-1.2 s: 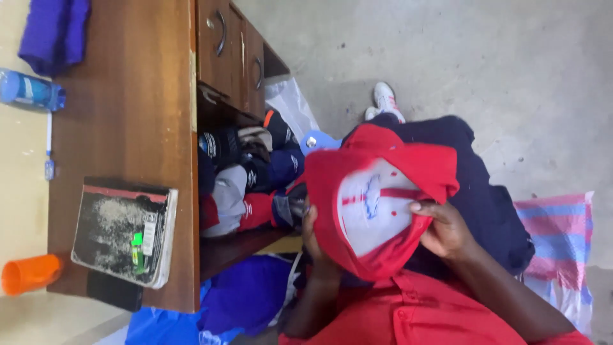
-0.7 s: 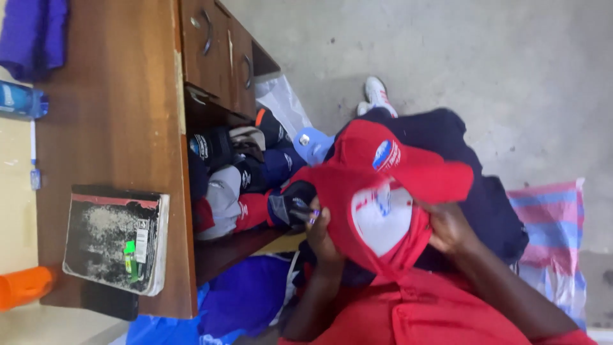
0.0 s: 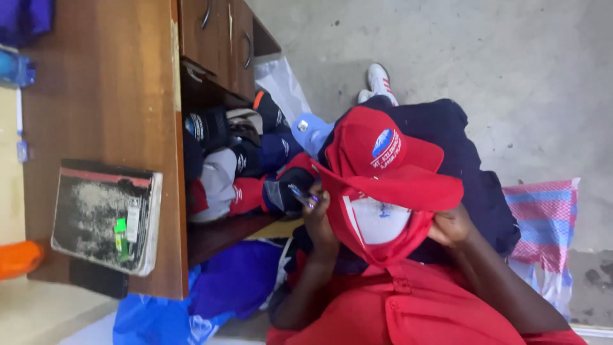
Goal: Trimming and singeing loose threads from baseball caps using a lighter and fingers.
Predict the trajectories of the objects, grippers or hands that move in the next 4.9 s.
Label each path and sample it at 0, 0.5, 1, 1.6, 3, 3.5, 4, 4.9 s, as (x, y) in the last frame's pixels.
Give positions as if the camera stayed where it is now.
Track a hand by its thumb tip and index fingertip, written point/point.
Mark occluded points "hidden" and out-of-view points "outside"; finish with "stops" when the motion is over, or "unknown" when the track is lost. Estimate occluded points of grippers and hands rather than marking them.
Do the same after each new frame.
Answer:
red baseball cap with white lining: (385, 209) (392, 212) (389, 207) (394, 186) (390, 218) (389, 221) (393, 221) (391, 227)
small purple thread snips: (305, 198) (337, 194) (378, 188) (374, 223) stops
left hand: (325, 198)/(321, 194) (350, 241)/(346, 216) (379, 182)/(373, 177) (384, 232)/(368, 197) (369, 232)/(381, 211) (385, 232)/(382, 211) (382, 232)/(384, 212) (385, 233)/(385, 215)
right hand: (420, 208)/(421, 194) (415, 214)/(415, 204) (414, 217)/(407, 203) (421, 198)/(412, 191) (419, 215)/(403, 205) (411, 216)/(404, 196) (412, 216)/(405, 198) (415, 223)/(408, 204)

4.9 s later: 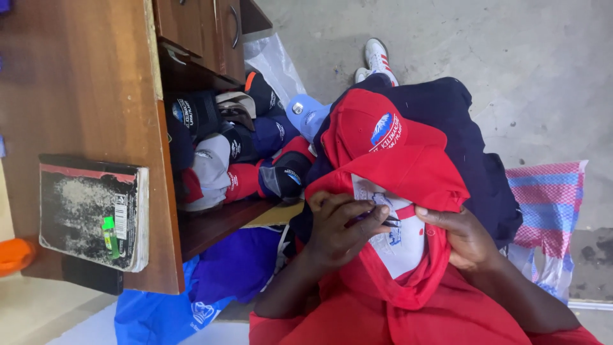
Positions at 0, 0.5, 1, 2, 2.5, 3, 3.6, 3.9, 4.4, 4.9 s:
red baseball cap with white lining: (395, 220) (399, 220) (401, 218) (402, 224) (402, 222) (403, 220) (403, 222) (401, 220) (372, 201) (373, 193)
left hand: (389, 228)/(389, 211) (391, 225)/(394, 208) (386, 227)/(389, 210) (375, 217)/(387, 215) (387, 222)/(390, 213) (389, 223)/(392, 208) (397, 229)/(399, 213) (373, 218)/(377, 198) (321, 222)/(306, 199) (340, 255)/(331, 229)
right hand: (420, 214)/(414, 193) (423, 213)/(416, 194) (422, 214)/(417, 196) (419, 214)/(412, 199) (421, 214)/(414, 198) (426, 210)/(420, 196) (429, 213)/(416, 198) (424, 209)/(418, 193) (405, 204)/(407, 180) (398, 218)/(422, 166)

